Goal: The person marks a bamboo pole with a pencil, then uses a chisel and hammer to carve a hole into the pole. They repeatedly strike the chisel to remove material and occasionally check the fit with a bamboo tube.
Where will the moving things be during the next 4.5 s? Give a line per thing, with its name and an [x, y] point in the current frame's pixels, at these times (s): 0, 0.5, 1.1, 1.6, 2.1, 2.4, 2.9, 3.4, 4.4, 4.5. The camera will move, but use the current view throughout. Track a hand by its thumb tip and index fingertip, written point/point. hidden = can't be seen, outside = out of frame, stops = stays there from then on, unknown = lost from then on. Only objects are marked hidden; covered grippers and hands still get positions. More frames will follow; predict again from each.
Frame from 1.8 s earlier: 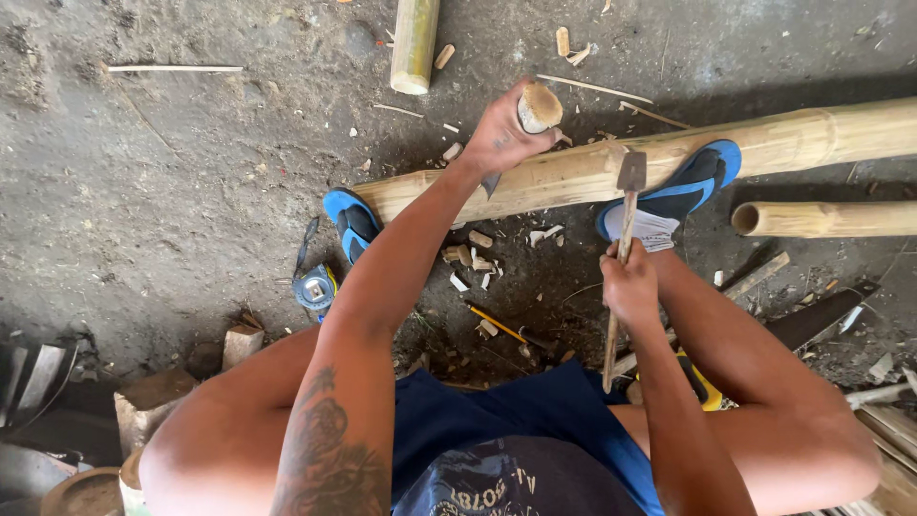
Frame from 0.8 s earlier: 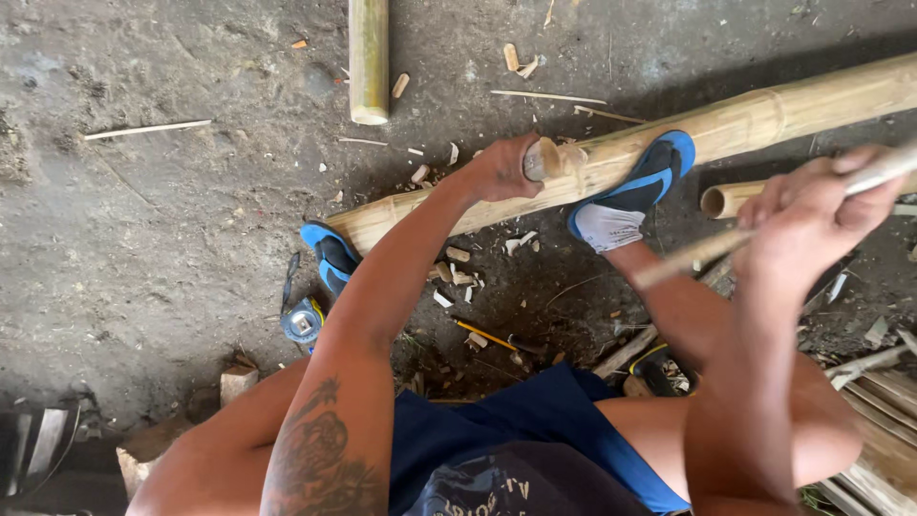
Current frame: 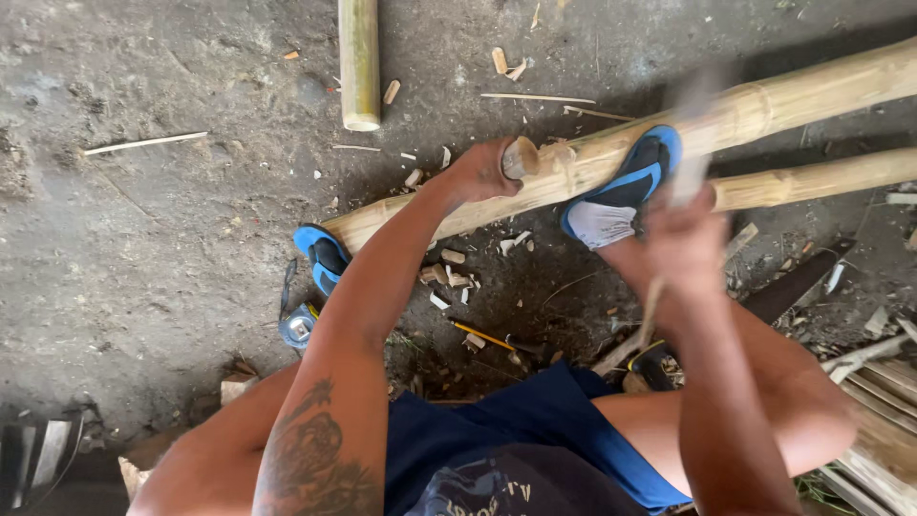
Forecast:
wooden-handled chisel: [512, 163] [510, 162] [496, 200] [453, 116] [334, 211] [333, 219] [344, 215] [354, 218] [367, 223] [357, 219]
wooden-handled claw hammer: [685, 186] [639, 185] [575, 216] [587, 219] [540, 225] [536, 226] [516, 215] [372, 218] [352, 239] [334, 235]
left hand: [519, 189]/[521, 145] [516, 193]/[514, 145] [511, 218]/[514, 179] [463, 110]/[447, 92] [341, 189]/[331, 184] [341, 201]/[329, 198] [352, 197]/[343, 195] [367, 195]/[348, 190] [383, 202]/[369, 195] [379, 204]/[367, 196]
right hand: [666, 210]/[669, 202] [617, 205]/[622, 195] [568, 236]/[571, 229] [568, 245]/[572, 242] [528, 250]/[533, 246] [525, 252]/[529, 247] [510, 234]/[514, 235] [392, 218]/[386, 196] [375, 236]/[365, 226] [361, 236]/[351, 221]

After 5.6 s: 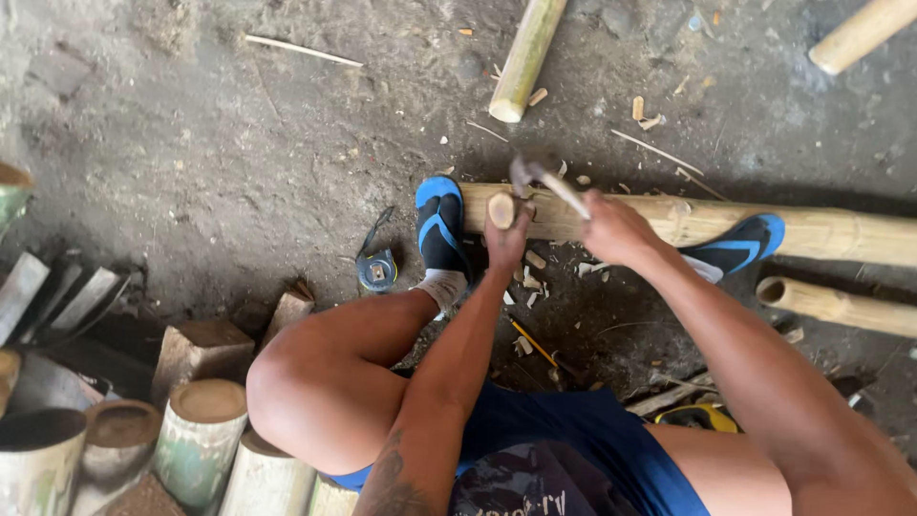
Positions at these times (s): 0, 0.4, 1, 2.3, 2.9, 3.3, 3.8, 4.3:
wooden-handled chisel: [503, 212] [594, 157] [554, 124] [554, 130] [564, 143] [573, 162] [548, 170] [582, 155]
wooden-handled claw hammer: [576, 202] [675, 246] [641, 231] [786, 54] [790, 56] [648, 168] [611, 192] [691, 208]
left hand: [527, 208]/[517, 197] [618, 166]/[617, 145] [577, 116]/[574, 103] [572, 139]/[570, 125] [575, 149]/[575, 135] [578, 168]/[579, 150] [562, 185]/[564, 162] [599, 175]/[598, 155]
right hand: [592, 228]/[594, 208] [662, 263]/[664, 260] [634, 245]/[633, 242] [754, 90]/[758, 77] [706, 95]/[723, 75] [651, 189]/[659, 178] [614, 207]/[624, 196] [674, 213]/[679, 211]

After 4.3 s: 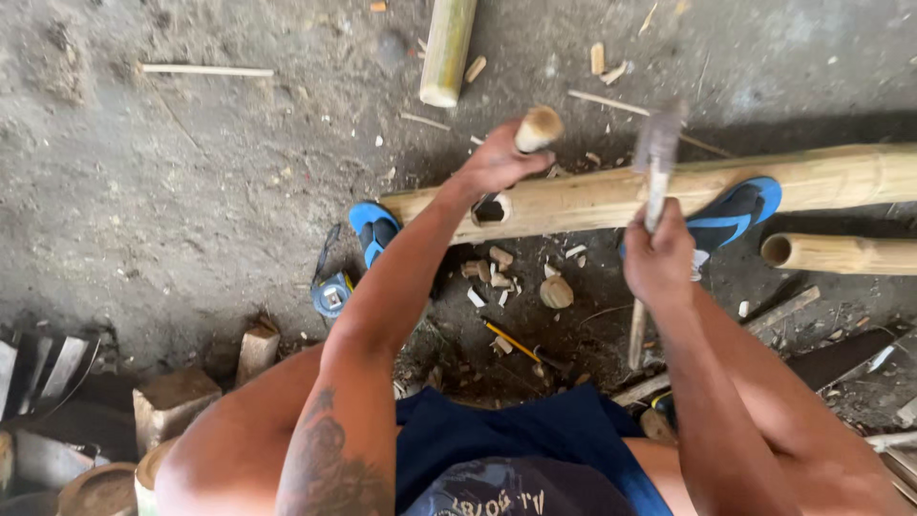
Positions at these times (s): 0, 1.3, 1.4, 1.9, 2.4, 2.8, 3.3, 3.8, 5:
wooden-handled chisel: [530, 142] [505, 143] [499, 151] [506, 191] [528, 143] [504, 166] [487, 181] [479, 193] [460, 187]
wooden-handled claw hammer: [655, 205] [660, 126] [549, 173] [562, 222] [621, 215] [609, 210] [530, 204] [521, 221] [531, 210]
left hand: [551, 165]/[550, 138] [519, 150]/[515, 120] [519, 156]/[516, 123] [527, 188]/[523, 150] [549, 152]/[544, 107] [523, 173]/[513, 140] [522, 183]/[500, 144] [507, 194]/[504, 164] [498, 187]/[472, 166]
right hand: [635, 213]/[641, 209] [584, 155]/[599, 126] [566, 192]/[576, 168] [563, 222]/[576, 208] [609, 225]/[616, 219] [593, 228]/[605, 210] [535, 207]/[542, 177] [527, 241]/[539, 216] [546, 227]/[552, 196]

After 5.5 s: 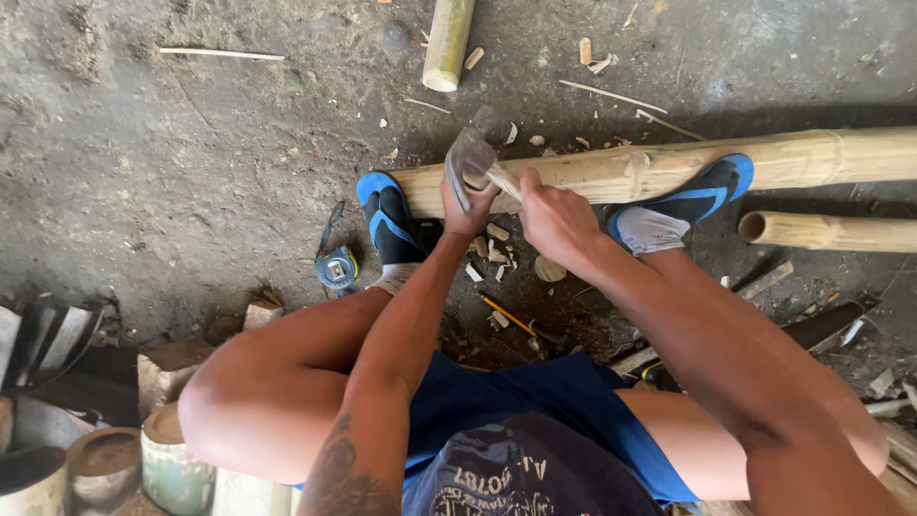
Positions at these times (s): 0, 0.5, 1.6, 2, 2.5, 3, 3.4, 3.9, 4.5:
wooden-handled chisel: [471, 181] [475, 177] [490, 82] [493, 74] [516, 96] [516, 107] [520, 101] [509, 131] [487, 111]
wooden-handled claw hammer: [513, 188] [514, 189] [605, 168] [626, 113] outside outside [576, 85] [564, 148] [619, 181]
left hand: [502, 173]/[480, 155] [502, 174]/[474, 148] [516, 55]/[491, 40] [515, 61]/[489, 43] [539, 95]/[513, 76] [539, 106]/[511, 87] [539, 107]/[512, 84] [530, 136]/[504, 110] [508, 100]/[495, 83]
right hand: [524, 186]/[522, 162] [537, 202]/[537, 175] [598, 183]/[600, 175] [619, 130]/[619, 119] [642, 33]/[651, 6] [650, 63]/[666, 25] [603, 117]/[613, 98] [575, 181]/[583, 164] [612, 201]/[615, 194]

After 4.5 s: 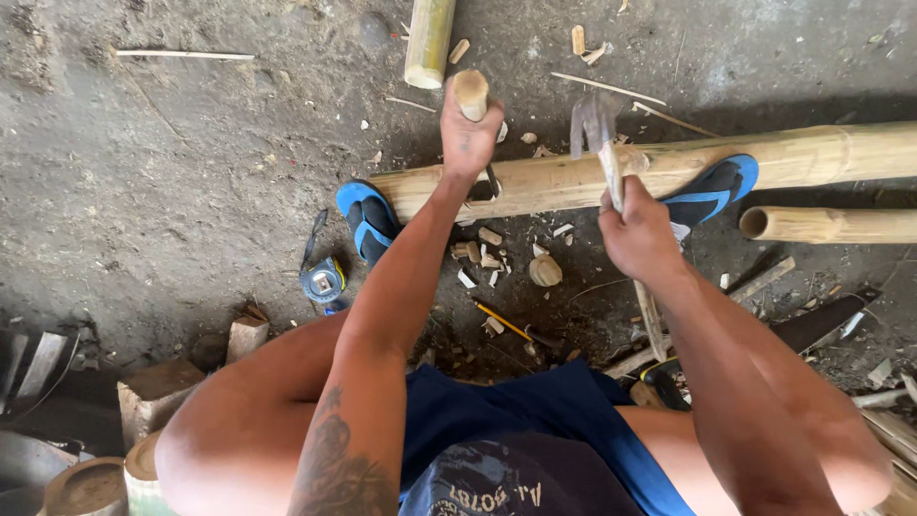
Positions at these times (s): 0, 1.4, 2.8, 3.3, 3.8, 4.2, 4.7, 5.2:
wooden-handled chisel: [474, 115] [512, 147] [508, 134] [519, 149] [527, 154] [528, 159] [450, 142] [431, 114]
wooden-handled claw hammer: [615, 186] [578, 144] [622, 189] [657, 152] [761, 103] [639, 141] [576, 202] [616, 206]
left hand: [496, 102]/[481, 85] [539, 157]/[528, 139] [536, 132]/[525, 113] [542, 152]/[535, 129] [544, 163]/[536, 135] [542, 178]/[541, 145] [488, 137]/[472, 126] [458, 97]/[411, 78]
right hand: [608, 208]/[611, 200] [605, 179]/[616, 152] [619, 213]/[624, 203] [640, 179]/[647, 159] [667, 143]/[687, 113] [641, 182]/[655, 156] [579, 227]/[591, 209] [609, 228]/[614, 221]

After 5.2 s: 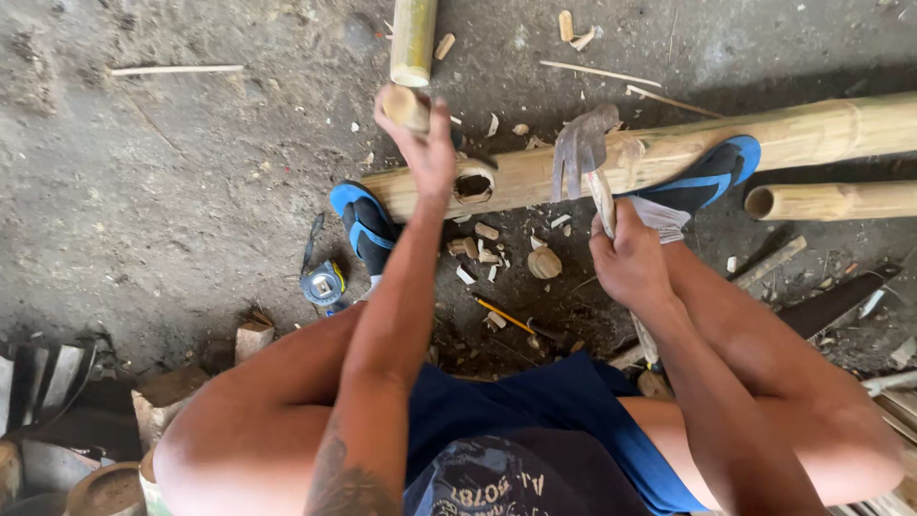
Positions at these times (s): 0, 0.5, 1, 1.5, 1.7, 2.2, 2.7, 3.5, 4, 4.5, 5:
wooden-handled chisel: [417, 122] [502, 148] [517, 189] [500, 184] [476, 143] [424, 155] [425, 162] [427, 186] [433, 188] [522, 180] [526, 143]
wooden-handled claw hammer: [605, 208] [611, 196] [569, 205] [549, 205] [565, 194] [570, 200] [553, 187] [459, 181] [450, 163] [564, 195] [612, 195]
left hand: [442, 104]/[396, 87] [528, 147]/[519, 121] [540, 197]/[540, 165] [509, 181]/[514, 148] [492, 138]/[462, 123] [440, 132]/[413, 125] [439, 142]/[413, 136] [456, 163]/[441, 151] [465, 178]/[443, 168] [541, 209]/[544, 187] [549, 155]/[550, 133]
right hand: [598, 230]/[603, 223] [601, 212]/[608, 204] [583, 227]/[597, 206] [559, 223]/[569, 202] [568, 216]/[574, 204] [568, 219]/[569, 214] [551, 211]/[549, 203] [491, 191]/[484, 171] [499, 192]/[493, 173] [573, 223]/[581, 200] [607, 221]/[612, 209]

